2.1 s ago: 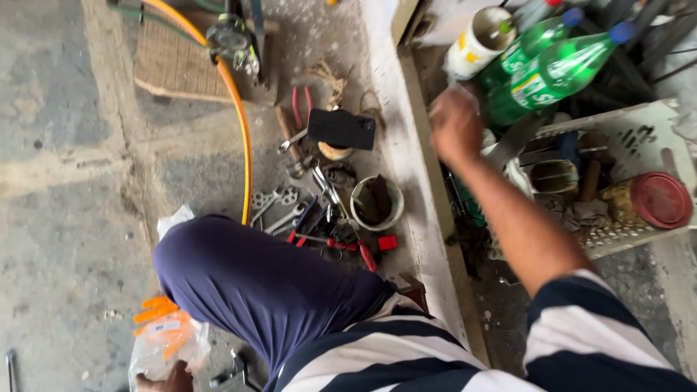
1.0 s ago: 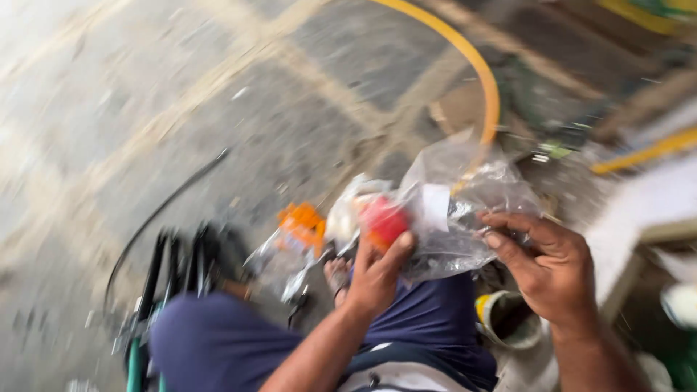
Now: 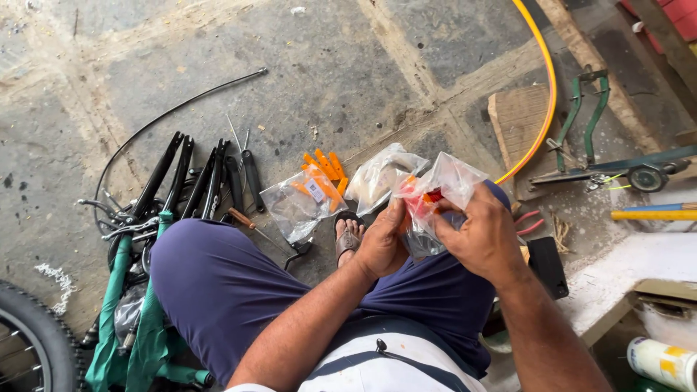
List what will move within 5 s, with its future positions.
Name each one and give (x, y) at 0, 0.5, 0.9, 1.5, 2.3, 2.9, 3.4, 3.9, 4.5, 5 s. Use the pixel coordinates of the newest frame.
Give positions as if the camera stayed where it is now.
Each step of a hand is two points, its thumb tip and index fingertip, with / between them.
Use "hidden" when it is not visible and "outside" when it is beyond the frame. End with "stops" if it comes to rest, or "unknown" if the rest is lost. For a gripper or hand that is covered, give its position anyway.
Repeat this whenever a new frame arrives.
clear plastic bag of red and orange reflectors: (436, 201) (429, 199) (404, 198) (422, 198) (425, 197) (419, 203) (419, 202) (427, 199) (430, 207) (383, 160)
long orange spoke reflector: hidden hidden hidden hidden hidden (420, 214) (419, 209) (422, 196) (449, 223) (523, 178)
left hand: (394, 198)/(426, 190) (383, 189)/(419, 185) (391, 201)/(408, 185) (391, 198)/(415, 182) (378, 192)/(421, 189) (361, 194)/(420, 186) (374, 199)/(421, 191) (381, 198)/(420, 188) (388, 190)/(404, 179) (330, 171)/(353, 163)
right hand: (432, 215)/(440, 196) (445, 216)/(441, 204) (423, 229)/(416, 215) (439, 219)/(432, 210) (423, 219)/(423, 191) (410, 231)/(422, 203) (411, 226)/(421, 195) (420, 215)/(434, 200) (454, 229)/(460, 220) (518, 189)/(526, 177)

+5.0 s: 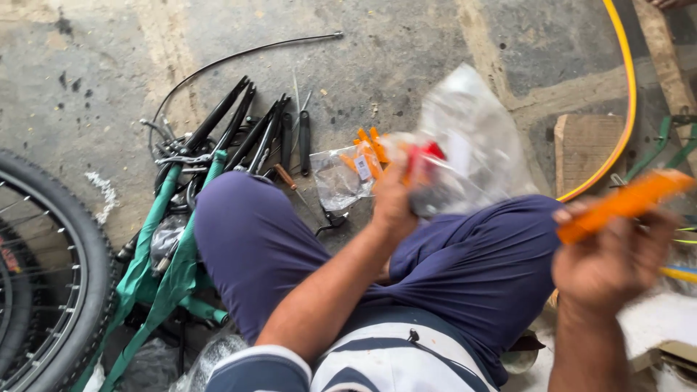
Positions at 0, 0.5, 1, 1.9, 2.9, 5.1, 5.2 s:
clear plastic bag of red and orange reflectors: (457, 152) (286, 135) (266, 165) (302, 169) (381, 148) hidden hidden
long orange spoke reflector: (623, 205) (402, 140) (394, 143) (396, 138) hidden (398, 148) (398, 148)
clear plastic bag with white label: (344, 177) (344, 177) (344, 177) (344, 177) hidden (352, 173) (364, 166)
left hand: (400, 151)/(424, 148) (270, 136)/(286, 119) (251, 134)/(272, 116) (273, 143)/(287, 126) (337, 139)/(375, 129) (340, 178)/(332, 175) (351, 169)/(348, 166)
right hand: (613, 214)/(626, 205) (401, 149)/(411, 136) (390, 152)/(405, 137) (391, 155)/(394, 149) (409, 153)/(405, 131) unknown

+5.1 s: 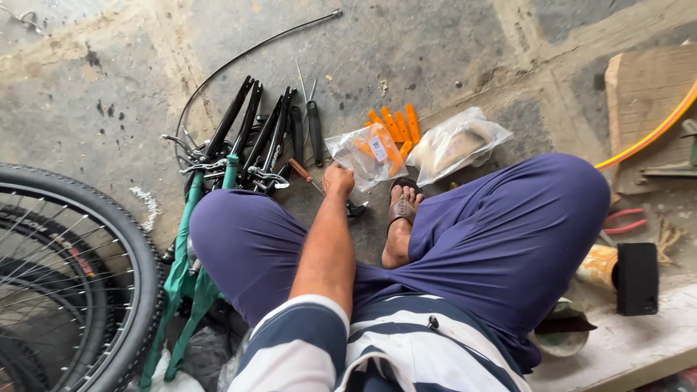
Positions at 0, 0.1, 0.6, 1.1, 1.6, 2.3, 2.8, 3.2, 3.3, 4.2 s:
clear plastic bag with white label: (365, 157) (375, 148) (397, 159) (527, 217) (546, 229) (522, 271) (420, 212) (426, 206) (424, 207) (515, 258)
long orange spoke reflector: (388, 147) (386, 144) (409, 139) (446, 205) (474, 217) (493, 272) outside outside outside hidden
left hand: (354, 164)/(347, 161) (363, 153)/(360, 150) (393, 178)/(396, 160) (405, 165)/(423, 150) (422, 184)/(465, 162) (478, 208)/(490, 202) (423, 184)/(439, 186) (444, 187)/(461, 190) (446, 191)/(463, 194) (456, 191)/(475, 189)

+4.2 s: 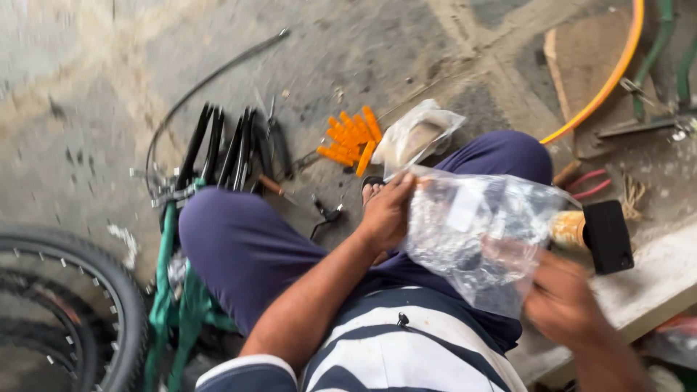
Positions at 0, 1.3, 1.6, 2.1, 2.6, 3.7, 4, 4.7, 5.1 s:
clear plastic bag with white label: (479, 234) (469, 216) (472, 218) (445, 201) (411, 175) (415, 181) (423, 168) (434, 176) (435, 177)
small orange plastic piece: hidden (436, 199) (433, 204) (539, 234) hidden hidden hidden hidden hidden
left hand: (408, 177)/(426, 172) (398, 180)/(422, 168) (395, 177)/(418, 171) (370, 166)/(394, 163) (336, 153)/(367, 137) (336, 152)/(365, 137) (364, 150)/(382, 140) (374, 161)/(383, 153) (355, 162)/(375, 148)
right hand: (522, 280)/(510, 258) (422, 199)/(423, 185) (453, 203)/(437, 188) (555, 227)/(531, 216) (550, 248)/(545, 242) (448, 200)/(433, 186) (410, 164)/(402, 146) (394, 163)/(389, 145) (418, 161)/(403, 147)

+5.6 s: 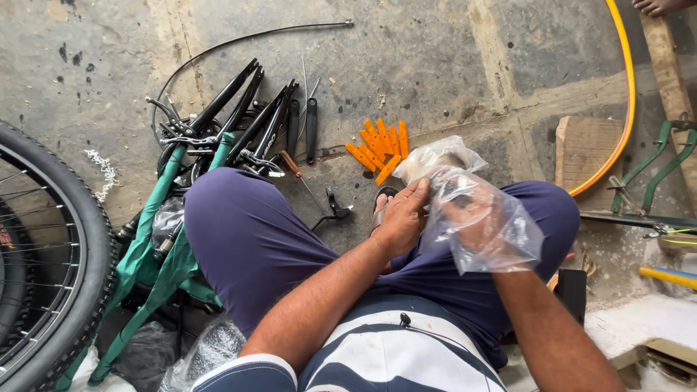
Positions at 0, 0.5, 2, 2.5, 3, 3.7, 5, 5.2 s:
clear plastic bag with white label: (481, 223) (473, 218) (461, 230) (476, 220) (463, 227) (469, 225) (476, 200) (461, 206)
left hand: (422, 179)/(442, 177) (415, 179)/(436, 180) (404, 172)/(430, 174) (403, 169)/(430, 171) (404, 172)/(432, 177) (405, 170)/(432, 172) (406, 166)/(441, 173) (406, 167)/(430, 167)
right hand: (440, 201)/(444, 182) (428, 201)/(427, 179) (425, 216)/(422, 197) (470, 182)/(450, 174) (421, 194)/(421, 182) (430, 200)/(427, 181) (440, 189)/(439, 177) (437, 178)/(428, 168)

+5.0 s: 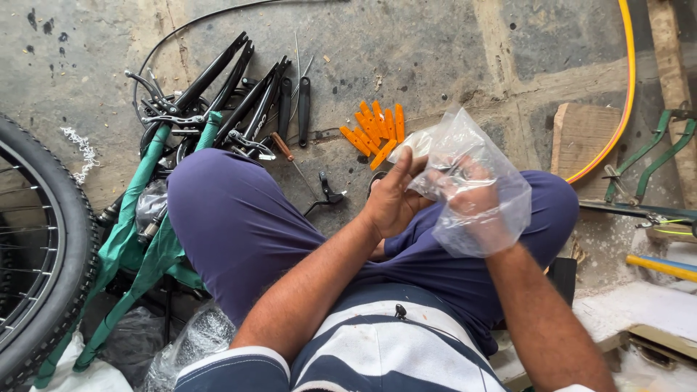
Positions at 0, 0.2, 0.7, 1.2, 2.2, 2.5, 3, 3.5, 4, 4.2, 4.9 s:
clear plastic bag with white label: (472, 187) (456, 193) (423, 172) (366, 135) (286, 124) stops
handful of small white clips: hidden hidden (410, 166) (394, 176) (394, 163) (381, 158) (367, 158) (360, 157) (373, 165) (378, 164) (383, 177)
left hand: (401, 151)/(436, 159) (400, 152)/(426, 152) (402, 162)/(399, 136) (311, 111)/(325, 103) (300, 116)/(282, 96) (343, 129)/(374, 123) (338, 124)/(382, 111) (299, 125)/(377, 104) (314, 129)/(396, 119) (318, 129)/(401, 122) (330, 131)/(410, 129)
right hand: (435, 175)/(435, 163) (432, 164)/(423, 153) (425, 148)/(402, 137) (418, 160)/(389, 147) (455, 142)/(393, 141) (446, 148)/(382, 132) (515, 132)/(445, 115) (433, 112)/(439, 90) (386, 150)/(372, 140) (392, 154)/(373, 140) (389, 160)/(377, 152)

